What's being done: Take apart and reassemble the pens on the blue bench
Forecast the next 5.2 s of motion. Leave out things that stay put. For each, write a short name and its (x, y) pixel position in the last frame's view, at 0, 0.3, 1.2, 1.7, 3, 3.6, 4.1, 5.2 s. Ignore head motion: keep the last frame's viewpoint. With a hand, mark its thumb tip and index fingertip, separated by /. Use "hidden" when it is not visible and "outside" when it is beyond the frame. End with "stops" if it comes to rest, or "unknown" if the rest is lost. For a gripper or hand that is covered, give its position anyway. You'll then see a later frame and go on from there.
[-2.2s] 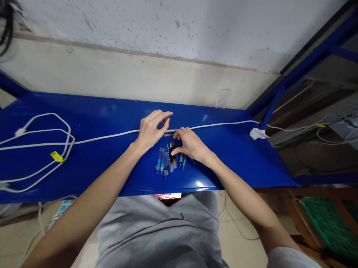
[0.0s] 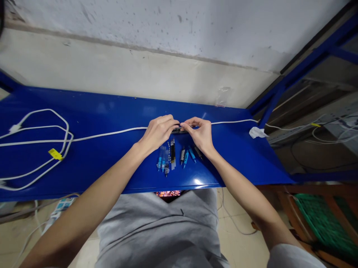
clear pen barrel with grey clicker: (173, 125) (172, 124) (166, 121) (166, 121) (165, 119) (165, 120) (166, 120) (170, 123)
black ink refill: (180, 124) (178, 123) (174, 120) (174, 120) (172, 118) (172, 118) (173, 117) (176, 122)
left hand: (177, 125)/(179, 126) (177, 126)/(177, 131) (166, 118)/(167, 123) (167, 118)/(168, 124) (165, 118)/(167, 122) (167, 119)/(169, 122) (166, 119)/(168, 122) (170, 122)/(174, 124)
right hand: (179, 123)/(182, 127) (178, 123)/(180, 129) (184, 120)/(181, 123) (183, 121)/(179, 124) (175, 132)/(174, 133) (166, 146)/(166, 142) (164, 145)/(167, 143) (182, 119)/(185, 117)

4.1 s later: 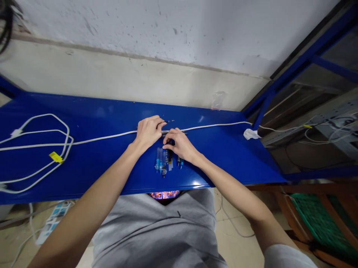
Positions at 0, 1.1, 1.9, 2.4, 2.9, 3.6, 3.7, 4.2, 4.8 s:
clear pen barrel with grey clicker: (163, 123) (167, 126) hidden hidden hidden (167, 131) stops
black ink refill: (169, 121) (173, 125) hidden hidden (179, 126) hidden hidden hidden hidden
grey pen grip section: (194, 154) (194, 154) (194, 154) (194, 154) (194, 154) (195, 151) (193, 149) (181, 117) (178, 125)
left hand: (163, 122)/(165, 125) (167, 125)/(171, 127) (177, 130)/(178, 129) (177, 129)/(175, 132) (175, 128)/(176, 127) (172, 130)/(174, 132) (172, 130)/(173, 131) stops
right hand: (161, 147)/(164, 145) (179, 122)/(181, 120) (176, 124)/(180, 123) (178, 123)/(180, 129) (188, 117)/(185, 120) (192, 151)/(195, 152) (192, 149)/(195, 151) (183, 113)/(182, 116) (179, 121)/(178, 123)

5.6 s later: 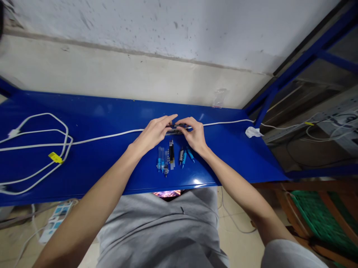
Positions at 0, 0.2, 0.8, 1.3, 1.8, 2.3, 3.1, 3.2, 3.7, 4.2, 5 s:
left hand: (169, 127)/(179, 115) (172, 126)/(175, 122) (174, 126)/(176, 126) (176, 129)/(178, 128) (176, 126)/(174, 126) (176, 129)/(178, 129) (174, 127)/(174, 127) (175, 128)/(175, 128) (173, 126)/(172, 126) (173, 125)/(174, 125) (171, 134)/(167, 139)
right hand: (177, 127)/(175, 126) (178, 126)/(177, 125) (179, 125)/(178, 123) (183, 120)/(183, 136) (179, 123)/(177, 121) (180, 122)/(182, 135) (178, 125)/(179, 126) (179, 124)/(181, 131) (183, 118)/(187, 132) (182, 120)/(185, 132) (179, 139)/(184, 136)

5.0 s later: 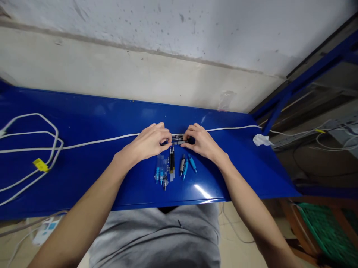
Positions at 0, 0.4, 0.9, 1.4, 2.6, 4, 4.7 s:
clear pen barrel with blue clicker: (158, 168) (158, 168) (160, 152) (152, 139) (164, 128) (167, 133) (166, 136)
black ink refill: hidden (174, 163) (174, 163) (174, 163) (175, 162) (182, 127) (173, 135)
left hand: (172, 141)/(167, 145) (163, 162)/(162, 161) (157, 155)/(160, 150) (154, 144)/(158, 131) (165, 135)/(172, 119) (172, 135)/(176, 129) (168, 134)/(172, 135)
right hand: (181, 146)/(186, 142) (173, 149)/(179, 147) (172, 146)/(176, 147) (177, 140)/(180, 144) (175, 147)/(177, 149) (197, 116)/(199, 118) (175, 131)/(178, 137)

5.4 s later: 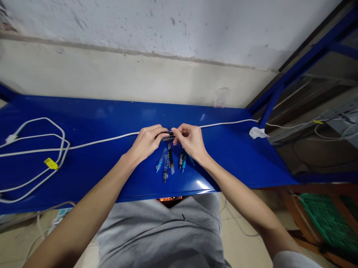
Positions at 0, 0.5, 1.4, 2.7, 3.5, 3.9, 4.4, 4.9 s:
clear pen barrel with blue clicker: (166, 133) (158, 130) (160, 132) (161, 133) (163, 133) (162, 136) (165, 136) (165, 135)
black ink refill: (171, 132) (165, 128) (167, 129) (168, 130) (170, 131) (172, 131) (173, 132) (175, 132)
left hand: (167, 132)/(171, 133) (162, 128)/(162, 135) (163, 130)/(164, 136) (163, 130)/(164, 136) (164, 131)/(165, 137) (166, 134)/(168, 137) (174, 137)/(172, 138) (171, 133)/(172, 135)
right hand: (170, 128)/(176, 138) (167, 146)/(170, 145) (168, 156)/(168, 155) (167, 154)/(168, 152) (175, 127)/(183, 123) (170, 133)/(174, 128) (168, 135)/(175, 137) (185, 126)/(183, 131)

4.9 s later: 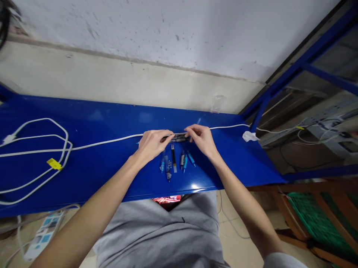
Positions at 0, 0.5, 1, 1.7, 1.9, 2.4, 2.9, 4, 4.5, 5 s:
blue pen grip section: (191, 158) (191, 140) (181, 129) (181, 131) (180, 132) stops
left hand: (174, 135)/(174, 137) (174, 136)/(174, 139) (171, 134)/(172, 137) (174, 135)/(173, 137) (173, 135)/(173, 137) (173, 134)/(173, 137) (169, 137)/(182, 132) (173, 134)/(173, 134) stops
right hand: (187, 129)/(185, 133) (192, 143)/(191, 142) (182, 128)/(179, 128) (183, 128)/(179, 129) (182, 129)/(179, 130) (180, 129)/(182, 133) (178, 134)/(176, 134) (178, 132)/(178, 132) (178, 133)/(178, 132) (180, 130)/(183, 140)

